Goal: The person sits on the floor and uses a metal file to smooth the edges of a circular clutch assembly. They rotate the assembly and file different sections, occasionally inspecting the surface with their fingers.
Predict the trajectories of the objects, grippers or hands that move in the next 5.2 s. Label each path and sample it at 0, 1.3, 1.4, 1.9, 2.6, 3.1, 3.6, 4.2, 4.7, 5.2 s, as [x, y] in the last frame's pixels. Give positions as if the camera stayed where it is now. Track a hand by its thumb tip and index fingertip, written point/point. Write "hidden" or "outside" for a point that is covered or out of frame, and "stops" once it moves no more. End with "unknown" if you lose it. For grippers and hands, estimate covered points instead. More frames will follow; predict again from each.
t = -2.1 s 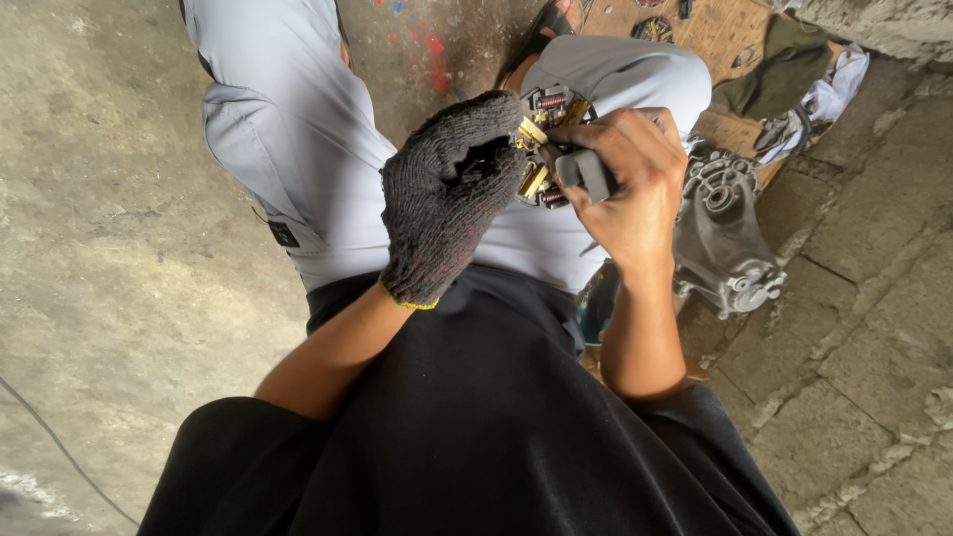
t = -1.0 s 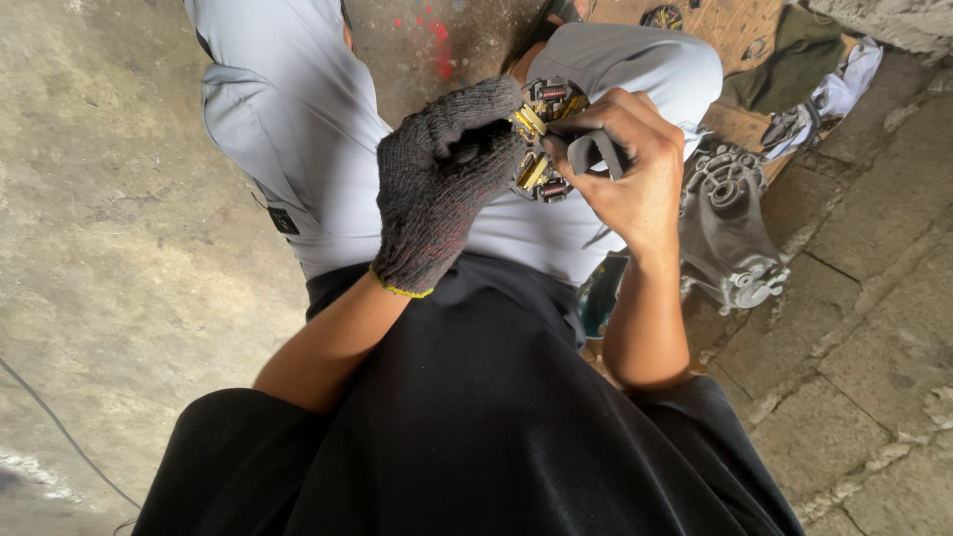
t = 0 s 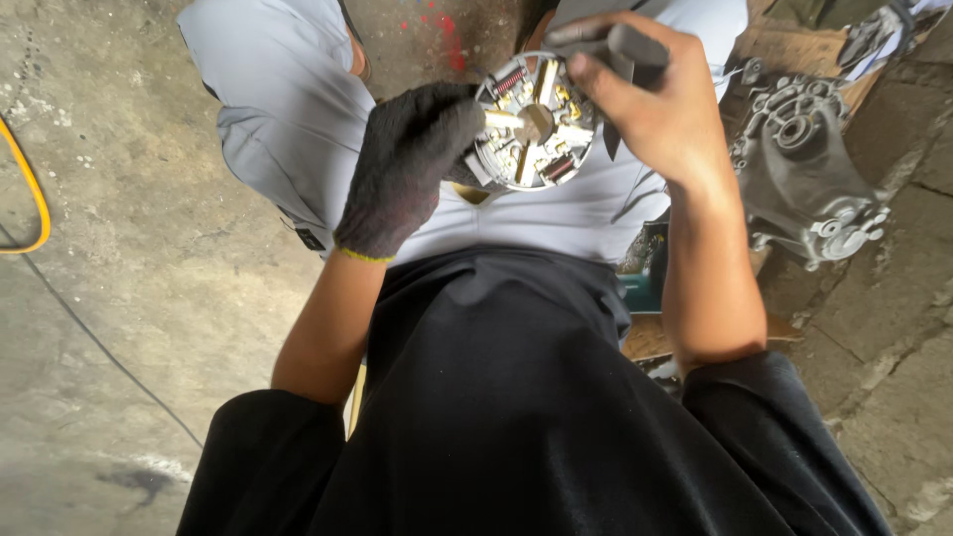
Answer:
round motor brush holder assembly: [533, 122] [558, 132] [562, 133] [561, 129] [569, 130] [571, 136] [571, 131] [576, 124] [574, 89] [566, 110]
folded gray sandpaper: [625, 57] [592, 105] [593, 105] [600, 92] [606, 88] [610, 92] [612, 86] [613, 91] [615, 79] [665, 58]
left hand: [469, 133]/[483, 115] [515, 146]/[521, 115] [518, 151]/[519, 116] [515, 148]/[516, 117] [494, 110]/[510, 133] [519, 138]/[515, 124] [498, 110]/[516, 122] [532, 154]/[527, 108] [492, 135]/[514, 85] [520, 125]/[521, 65]
right hand: [576, 66]/[562, 39] [585, 145]/[573, 81] [584, 151]/[568, 79] [573, 140]/[569, 90] [578, 140]/[578, 89] [585, 146]/[581, 81] [581, 140]/[583, 82] [606, 142]/[590, 68] [583, 103]/[588, 56] [608, 83]/[620, 56]

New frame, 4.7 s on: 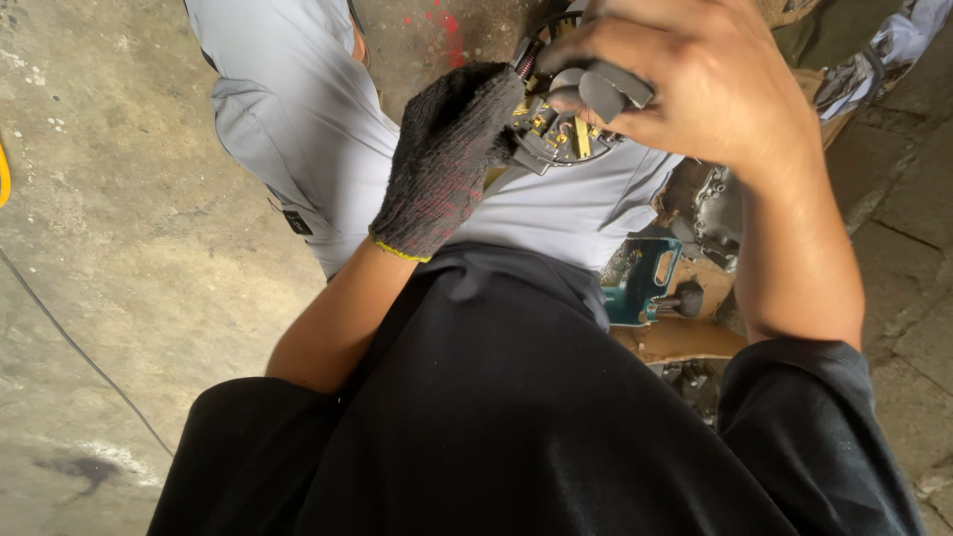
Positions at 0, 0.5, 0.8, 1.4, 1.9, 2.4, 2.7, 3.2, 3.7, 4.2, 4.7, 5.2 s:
round motor brush holder assembly: [569, 95] [560, 114] [564, 136] [584, 159] [593, 153] [542, 94] [530, 85] [531, 81] [525, 75] [530, 79] [515, 65] [526, 65]
folded gray sandpaper: [608, 89] [654, 75] [646, 83] [650, 91] [664, 82] [621, 150] [567, 145] [561, 136] [558, 132] [559, 119] [551, 116] [554, 106]
left hand: [487, 132]/[514, 85] [516, 124]/[522, 66] [521, 180]/[535, 132] [565, 202]/[584, 171] [585, 180]/[599, 162] [544, 148]/[544, 114] [538, 136]/[532, 102] [539, 131]/[533, 94] [536, 128]/[529, 94] [532, 129]/[527, 91] [529, 117]/[526, 79] [525, 115]/[521, 74]
right hand: [577, 109]/[585, 65] [601, 94]/[613, 69] [591, 109]/[589, 91] [593, 121]/[582, 87] [617, 103]/[595, 80] [621, 159]/[641, 135] [567, 156]/[576, 115] [564, 147]/[568, 113] [568, 140]/[571, 112] [565, 131]/[569, 95] [562, 128]/[566, 94] [561, 125]/[562, 90]

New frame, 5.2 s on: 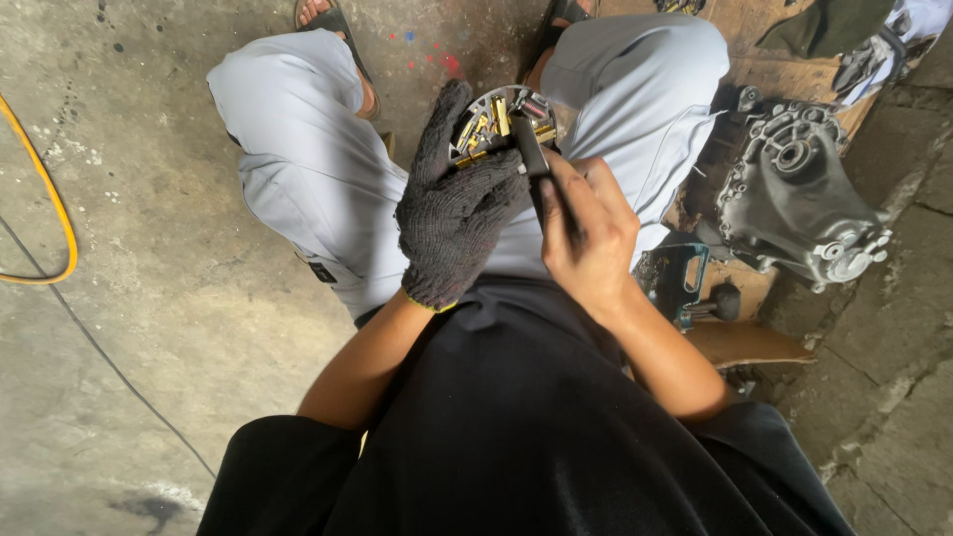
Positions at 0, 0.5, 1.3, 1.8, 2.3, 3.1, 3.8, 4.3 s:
round motor brush holder assembly: [506, 137] [490, 132] [489, 130] [475, 125] [481, 135] [474, 134] [474, 135] [471, 128]
folded gray sandpaper: [538, 168] [528, 181] [527, 180] [517, 184] [517, 183] [510, 187] stops
left hand: [511, 179]/[502, 147] [506, 178]/[498, 150] [495, 175]/[486, 146] [481, 189]/[473, 165] [476, 195]/[471, 171] [482, 196]/[479, 167] [475, 190]/[469, 166] [487, 180]/[472, 145]
right hand: [547, 183]/[543, 155] [541, 192]/[534, 162] [537, 188]/[530, 154] [532, 192]/[525, 161] [525, 198]/[513, 158] stops

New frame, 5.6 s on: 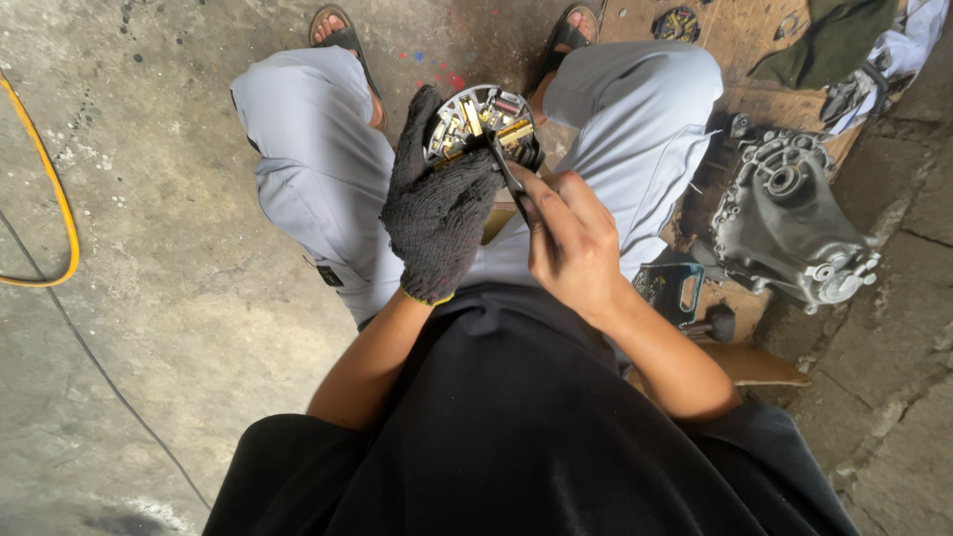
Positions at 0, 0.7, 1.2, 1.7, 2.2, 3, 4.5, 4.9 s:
round motor brush holder assembly: [479, 137] [479, 137] [480, 133] [485, 127] [485, 133] [501, 165] [521, 161] [513, 153]
folded gray sandpaper: [515, 189] [517, 187] [517, 182] [524, 179] [520, 170] [655, 136] [628, 178] [631, 168]
left hand: [486, 188]/[482, 165] [481, 180]/[471, 152] [486, 182]/[479, 158] [495, 174]/[487, 148] [493, 172]/[481, 144] [492, 196]/[488, 173] [528, 195]/[523, 170] [525, 186]/[515, 161]
right hand: [531, 194]/[517, 159] [527, 195]/[510, 159] [535, 193]/[522, 159] [544, 186]/[530, 152] [541, 186]/[521, 155] [665, 126]/[663, 117] [633, 185]/[636, 165] [624, 221]/[651, 103]

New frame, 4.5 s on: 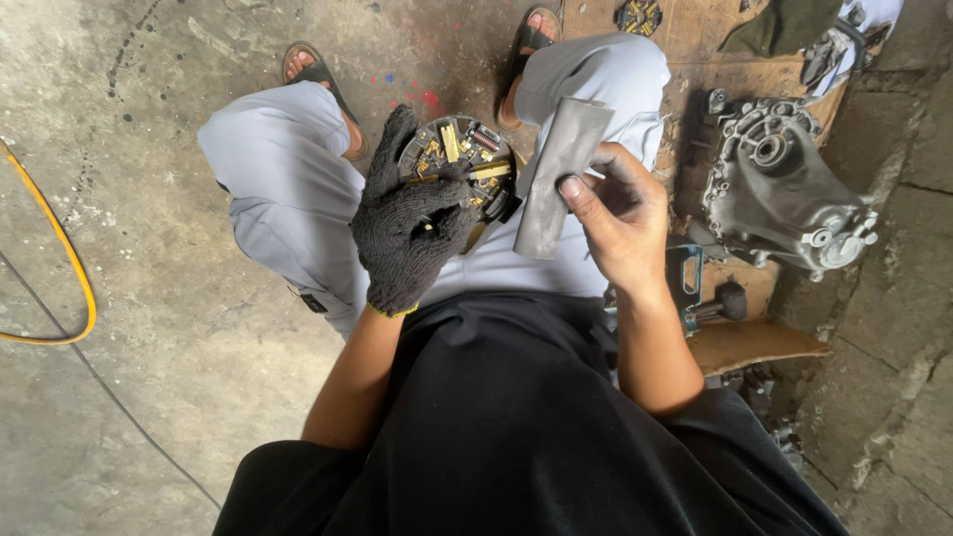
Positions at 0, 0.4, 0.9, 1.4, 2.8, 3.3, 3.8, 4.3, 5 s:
round motor brush holder assembly: [457, 173] [447, 166] [431, 152] [433, 147] [441, 164] [439, 161] [446, 180] [459, 179] [452, 172]
folded gray sandpaper: [561, 176] [559, 165] [549, 166] [534, 188] [490, 204] [503, 212] [509, 215] [501, 214] [484, 215]
left hand: [471, 204]/[458, 181] [465, 196]/[449, 174] [445, 189]/[432, 162] [443, 182]/[435, 154] [450, 202]/[441, 181] [452, 200]/[444, 181] [459, 197]/[443, 175] [468, 216]/[449, 188] [424, 226]/[436, 188]
right hand: [566, 182]/[569, 162] [562, 217]/[567, 102] [570, 184]/[582, 126] [558, 192]/[568, 141] [500, 218]/[507, 184] [509, 220]/[514, 199] [519, 233]/[536, 197] [508, 227]/[516, 209] [487, 227]/[486, 206]

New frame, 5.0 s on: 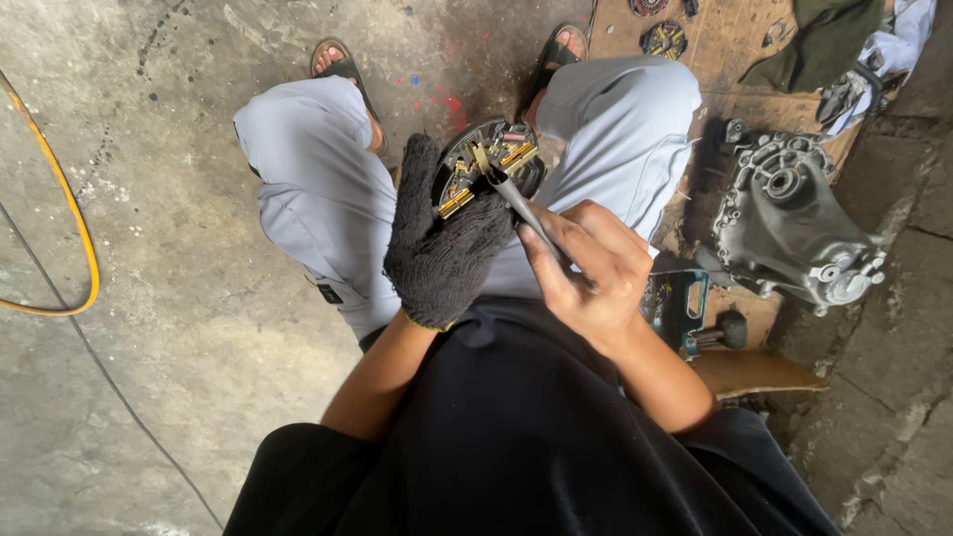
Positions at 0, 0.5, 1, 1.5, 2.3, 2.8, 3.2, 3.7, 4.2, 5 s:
round motor brush holder assembly: [488, 174] [487, 160] [484, 161] [493, 170] [512, 173] [494, 161] [492, 158] [504, 164] stops
folded gray sandpaper: [529, 217] [535, 215] [532, 212] [561, 188] [564, 209] [529, 196] [532, 204] [531, 193] [527, 199] [530, 189]
left hand: [456, 225]/[470, 189] [489, 211]/[481, 185] [489, 220]/[477, 187] [503, 203]/[490, 169] [524, 207]/[513, 183] [508, 199]/[496, 182] [514, 199]/[501, 182] [508, 203]/[498, 182] [508, 207]/[498, 183] [517, 199]/[502, 180]
right hand: [530, 230]/[533, 209] [536, 221]/[543, 201] [542, 225]/[546, 205] [571, 190]/[560, 175] [563, 217]/[574, 202] [541, 218]/[550, 193] [541, 203]/[543, 187] stops

